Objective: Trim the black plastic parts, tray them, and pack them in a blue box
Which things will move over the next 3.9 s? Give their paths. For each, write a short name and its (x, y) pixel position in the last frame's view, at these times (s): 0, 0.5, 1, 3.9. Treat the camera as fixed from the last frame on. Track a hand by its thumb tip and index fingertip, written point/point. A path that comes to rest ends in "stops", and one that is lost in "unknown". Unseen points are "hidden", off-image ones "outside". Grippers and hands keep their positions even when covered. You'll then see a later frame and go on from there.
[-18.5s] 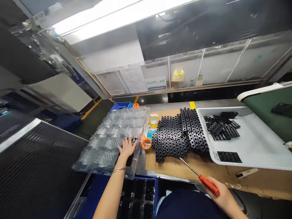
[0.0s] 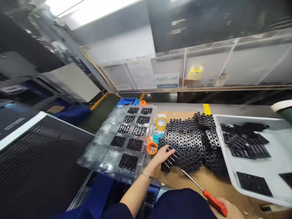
orange-handled screwdriver: (209, 196) (205, 194) (201, 191) (216, 197)
black ribbed plastic part: (171, 158) (113, 153) (107, 158) (113, 152)
left hand: (175, 151)/(172, 152) (113, 156)/(113, 151) (115, 156)/(110, 152) (153, 131)/(153, 127)

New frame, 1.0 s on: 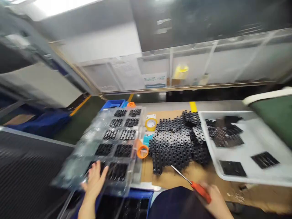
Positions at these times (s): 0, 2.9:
orange-handled screwdriver: (195, 186) (208, 189)
black ribbed plastic part: (95, 170) (101, 162)
left hand: (105, 165)/(98, 161) (145, 133)/(144, 129)
right hand: (196, 190)/(196, 191) (208, 190)/(209, 195)

